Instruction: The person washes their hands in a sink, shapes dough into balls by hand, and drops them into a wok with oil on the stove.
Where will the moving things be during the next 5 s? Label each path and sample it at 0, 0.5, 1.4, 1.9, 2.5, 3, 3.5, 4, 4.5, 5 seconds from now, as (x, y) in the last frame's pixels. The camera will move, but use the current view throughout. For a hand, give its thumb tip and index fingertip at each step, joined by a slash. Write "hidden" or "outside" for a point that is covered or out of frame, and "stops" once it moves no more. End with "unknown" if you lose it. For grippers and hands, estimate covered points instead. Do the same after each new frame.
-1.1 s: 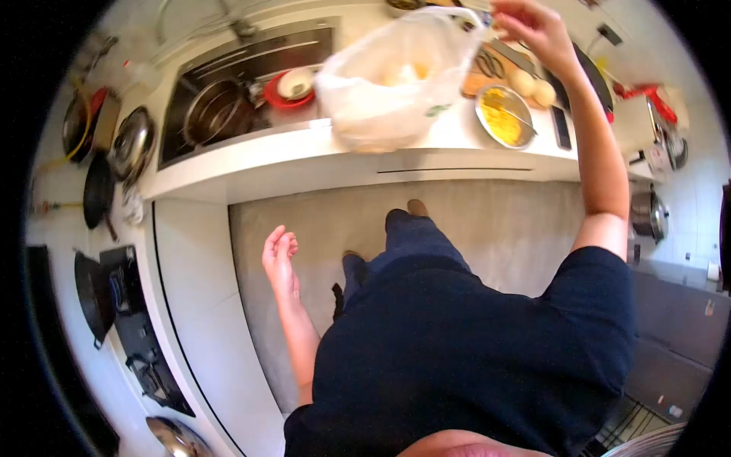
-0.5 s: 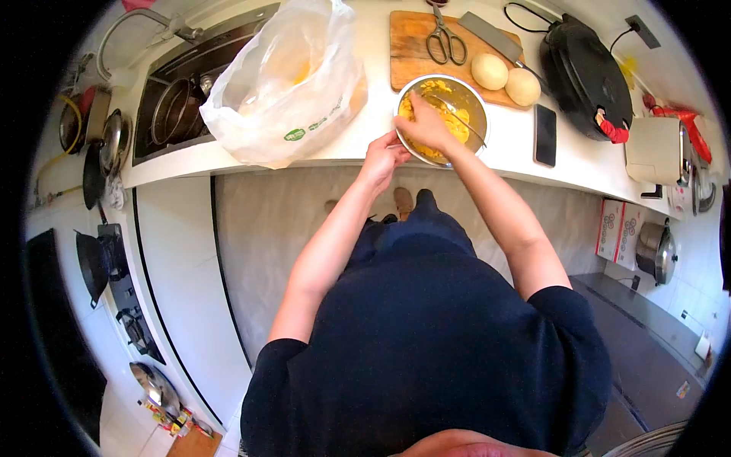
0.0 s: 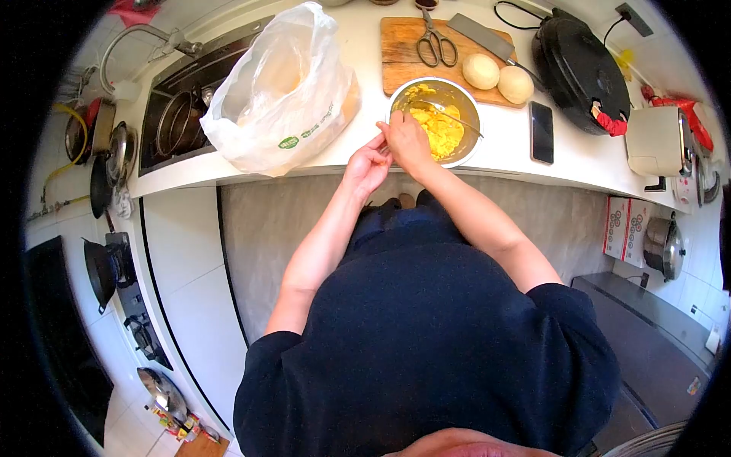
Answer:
left hand: (384, 158)/(395, 129) (385, 124)/(381, 110) (437, 106)/(439, 106) (429, 105)/(424, 92) (411, 96)/(436, 98) (379, 98)/(419, 92) (402, 96)/(424, 94) (462, 115)/(430, 79) (445, 130)/(441, 94) (436, 120)/(426, 84)
right hand: (382, 126)/(396, 122) (434, 92)/(422, 97) (443, 111)/(429, 111) (440, 104)/(423, 97) (420, 111)/(416, 105) (410, 141)/(420, 105) (444, 107)/(425, 98) (448, 104)/(425, 97) stops

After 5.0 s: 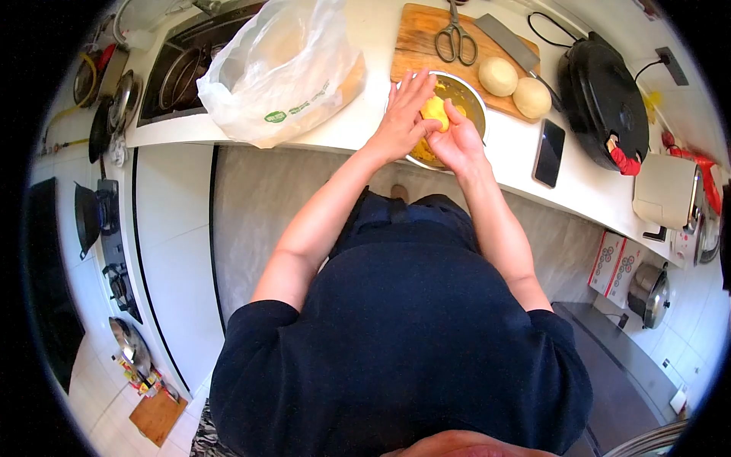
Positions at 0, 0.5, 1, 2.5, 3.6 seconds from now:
piece of yellow dough: (435, 113) (422, 108) (415, 111) (292, 107) (82, 248)
left hand: (436, 117)/(433, 77) (401, 84)/(426, 77) (401, 90)/(423, 79) (219, 123)/(265, 65) (115, 299)/(110, 307)
right hand: (451, 99)/(427, 90) (459, 102)/(440, 82) (409, 126)/(427, 88) (318, 94)/(308, 61) (78, 249)/(79, 250)

